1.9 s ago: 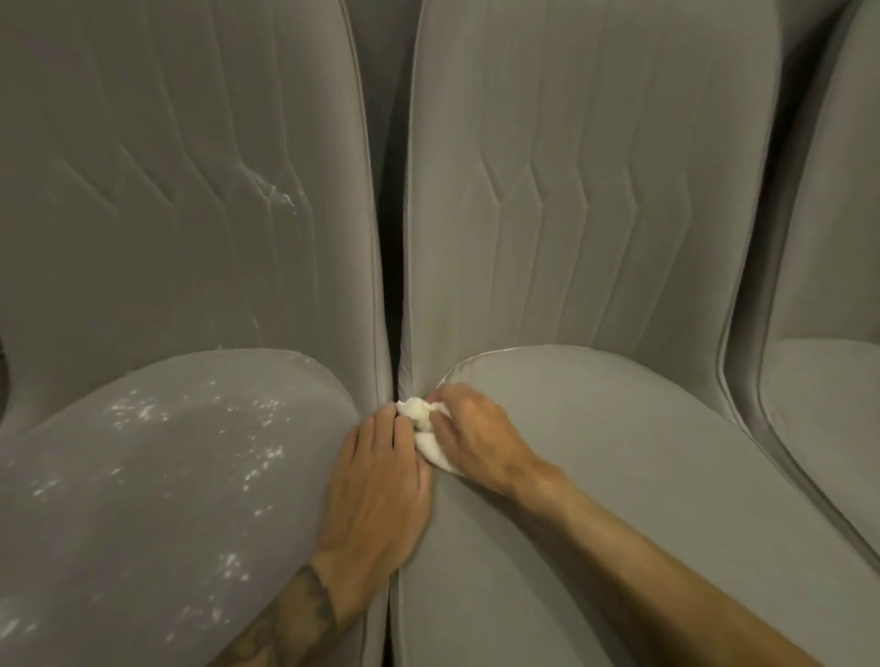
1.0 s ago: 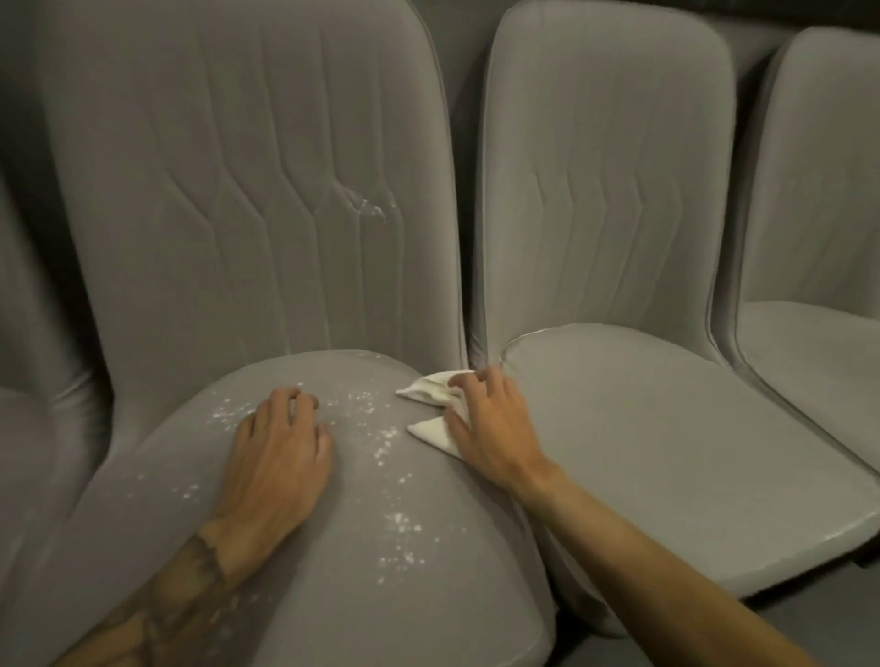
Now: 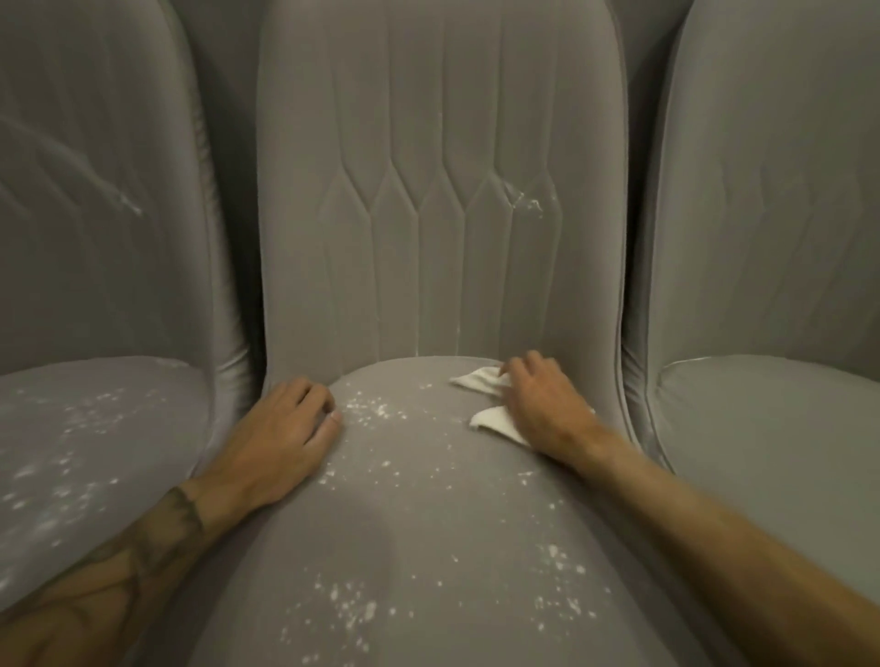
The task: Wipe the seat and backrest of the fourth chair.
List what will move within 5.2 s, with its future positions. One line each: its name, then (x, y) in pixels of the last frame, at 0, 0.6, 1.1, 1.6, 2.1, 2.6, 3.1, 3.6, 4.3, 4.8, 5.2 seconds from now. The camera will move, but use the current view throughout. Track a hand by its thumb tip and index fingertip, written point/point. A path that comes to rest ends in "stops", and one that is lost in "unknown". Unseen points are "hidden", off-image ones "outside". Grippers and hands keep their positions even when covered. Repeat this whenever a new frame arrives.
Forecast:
white cleaning cloth: (498, 399) (472, 385) (477, 378) (448, 383) (426, 388) (461, 377) (474, 375) (508, 398) (526, 472) (554, 455) (565, 465)
left hand: (338, 410)/(331, 419) (331, 413)/(330, 410) (329, 412)/(330, 404) (333, 412)/(330, 409) (334, 409)/(330, 410) (332, 409)/(329, 413) (332, 409)/(329, 413) (335, 415)/(330, 419) (339, 417)/(331, 423) (344, 416)/(333, 425) (317, 458)/(330, 436)
right hand: (511, 386)/(510, 374) (481, 376)/(495, 371) (487, 377)/(503, 378) (461, 380)/(470, 372) (434, 378)/(438, 370) (477, 369)/(476, 363) (490, 371)/(487, 367) (514, 386)/(513, 376) (522, 455)/(517, 440) (555, 439)/(554, 424) (570, 447)/(570, 434)

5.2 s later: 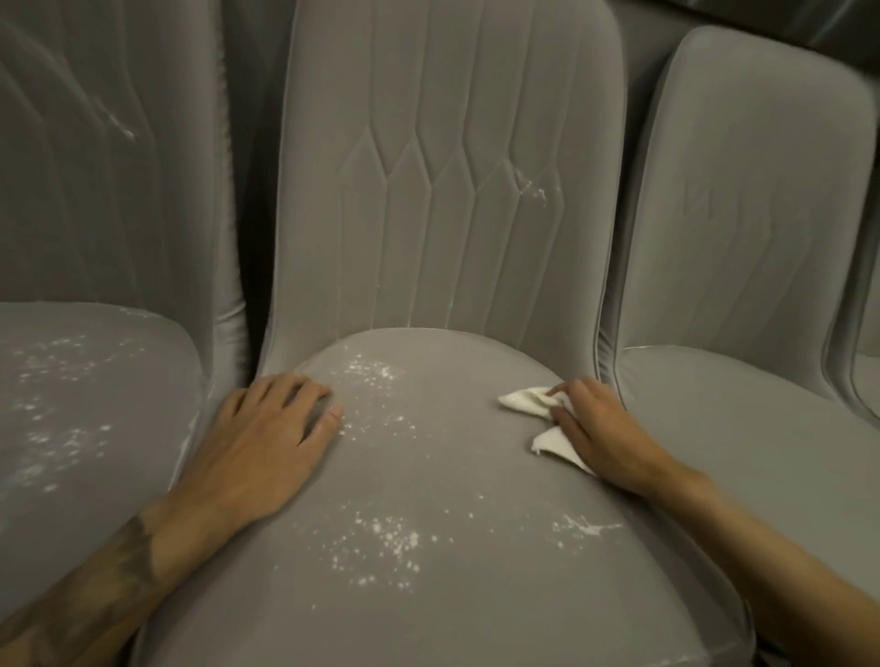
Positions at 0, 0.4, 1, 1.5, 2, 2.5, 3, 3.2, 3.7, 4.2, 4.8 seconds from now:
white cleaning cloth: (550, 422) (546, 415) (525, 433) (553, 480) (583, 481) (545, 512) (479, 573) (551, 506) (537, 427) (487, 377) (432, 408)
left hand: (333, 407)/(332, 392) (326, 407)/(327, 396) (332, 415)/(327, 398) (332, 413)/(328, 397) (332, 414)/(326, 401) (326, 415)/(323, 399) (329, 410)/(324, 397) (329, 410)/(324, 397) (328, 412)/(323, 401) (328, 413)/(325, 400) (322, 411)/(313, 397)
right hand: (557, 406)/(554, 396) (551, 403)/(546, 391) (528, 419)/(523, 406) (559, 461)/(550, 447) (591, 465)/(589, 451) (541, 498)/(544, 477) (472, 549)/(470, 525) (551, 488)/(555, 470) (551, 415)/(556, 404) (504, 368)/(511, 362) (437, 396)/(437, 383)

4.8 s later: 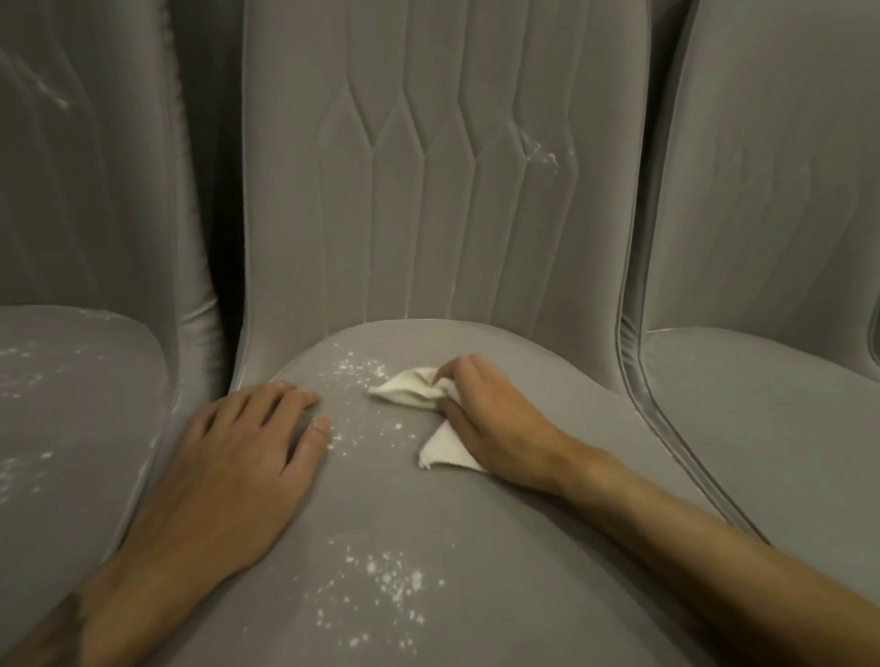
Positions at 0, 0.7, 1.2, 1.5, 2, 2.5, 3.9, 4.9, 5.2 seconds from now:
white cleaning cloth: (439, 411) (484, 348) (423, 333) (436, 344) (427, 347) (352, 353) (372, 375) (373, 485) (432, 416)
left hand: (310, 422)/(302, 404) (308, 429)/(306, 410) (310, 428)/(310, 410) (310, 430)/(310, 411) (307, 423)/(315, 408) (218, 439)/(223, 425) (199, 451)/(221, 427) stops
right hand: (444, 397)/(443, 383) (499, 332)/(510, 328) (430, 325)/(446, 317) (449, 330)/(455, 325) (442, 328)/(450, 323) (365, 336)/(374, 330) (377, 353)/(383, 342) (372, 462)/(368, 449) (434, 403)/(436, 393)

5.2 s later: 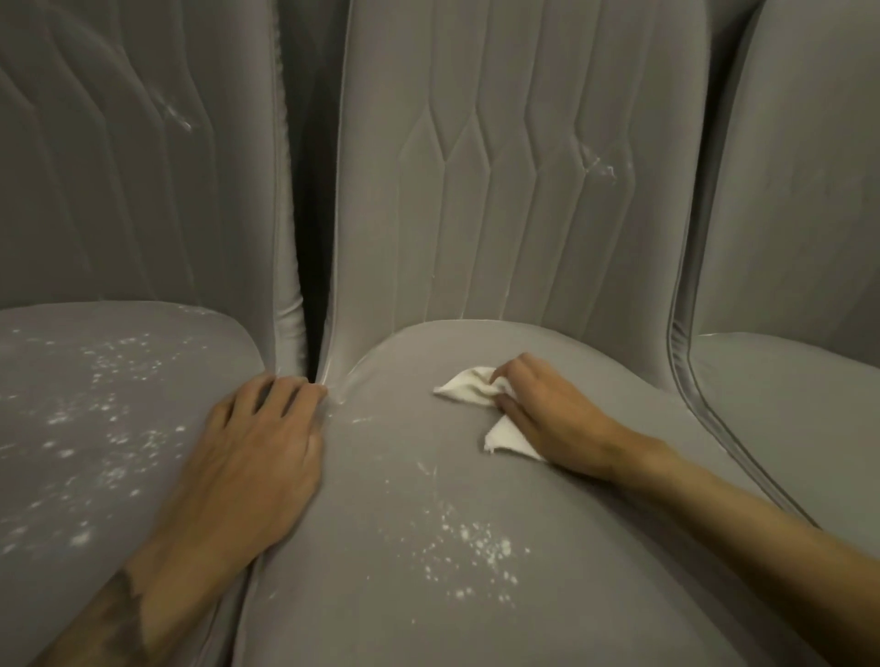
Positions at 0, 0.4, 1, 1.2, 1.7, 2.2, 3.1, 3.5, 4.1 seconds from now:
white cleaning cloth: (495, 408) (487, 393) (366, 411) (362, 375) (352, 440) (370, 380) (354, 438) (357, 457) (467, 366)
left hand: (304, 431)/(313, 408) (302, 431)/(309, 406) (298, 425)/(302, 408) (294, 426)/(299, 399) (295, 433)/(311, 387) (301, 422)/(310, 385) (286, 432)/(297, 404) (283, 438)/(294, 410) (287, 435)/(288, 421)
right hand: (498, 397)/(497, 388) (498, 382)/(498, 370) (370, 391)/(370, 378) (364, 353)/(373, 343) (345, 415)/(345, 403) (376, 361)/(382, 350) (353, 420)/(352, 406) (352, 434)/(347, 418) (476, 354)/(478, 347)

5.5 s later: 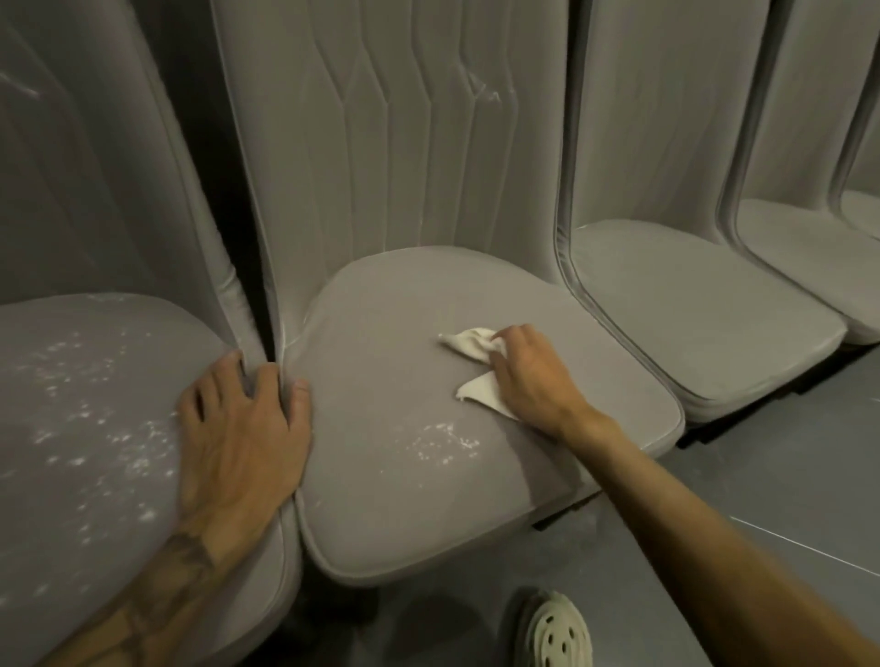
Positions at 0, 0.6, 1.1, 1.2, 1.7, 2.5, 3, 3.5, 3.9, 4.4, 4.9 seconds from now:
white cleaning cloth: (484, 366) (393, 442) (417, 434) (430, 422) (363, 493) (341, 373) (293, 403) (304, 432) (309, 449) (290, 413) (281, 430)
left hand: (292, 387)/(263, 387) (288, 385)/(264, 391) (287, 386)/(263, 395) (288, 385)/(266, 395) (283, 388)/(263, 393) (273, 389)/(260, 377) (243, 426)/(240, 405) (244, 432)/(239, 402) (253, 437)/(239, 399) (250, 432)/(239, 399) (259, 438)/(238, 402)
right hand: (498, 346)/(501, 340) (408, 421)/(406, 416) (432, 414)/(428, 407) (449, 403)/(443, 395) (377, 474)/(373, 469) (358, 352)/(358, 343) (300, 382)/(308, 374) (307, 409)/(319, 407) (307, 432)/(318, 422) (291, 398)/(310, 388) (268, 445)/(304, 412)

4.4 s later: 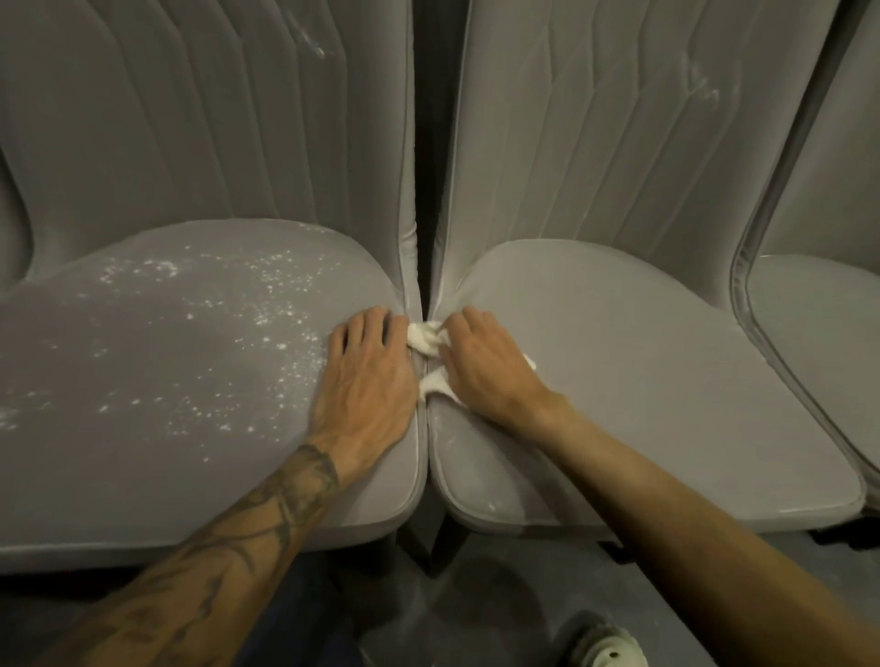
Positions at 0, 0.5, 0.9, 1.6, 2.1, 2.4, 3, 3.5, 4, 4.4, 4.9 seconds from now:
white cleaning cloth: (436, 359) (431, 369) (436, 397) (448, 442) (430, 411) (456, 486) (431, 487) (443, 501) (505, 515) (598, 498) (754, 477)
left hand: (406, 363)/(398, 334) (411, 371)/(397, 337) (411, 364)/(397, 337) (402, 344)/(395, 341) (401, 344)/(395, 339) (400, 342)/(396, 336) (407, 345)/(396, 337) (434, 360)/(400, 340) (433, 357)/(400, 340) (442, 353)/(401, 343) (459, 350)/(420, 336)
right hand: (442, 345)/(455, 342) (422, 377)/(449, 361) (442, 372)/(453, 372) (467, 416)/(465, 418) (441, 391)/(445, 390) (463, 478)/(467, 481) (439, 476)/(448, 488) (446, 498)/(454, 496) (507, 511)/(522, 507) (608, 485)/(620, 485) (786, 476)/(784, 480)

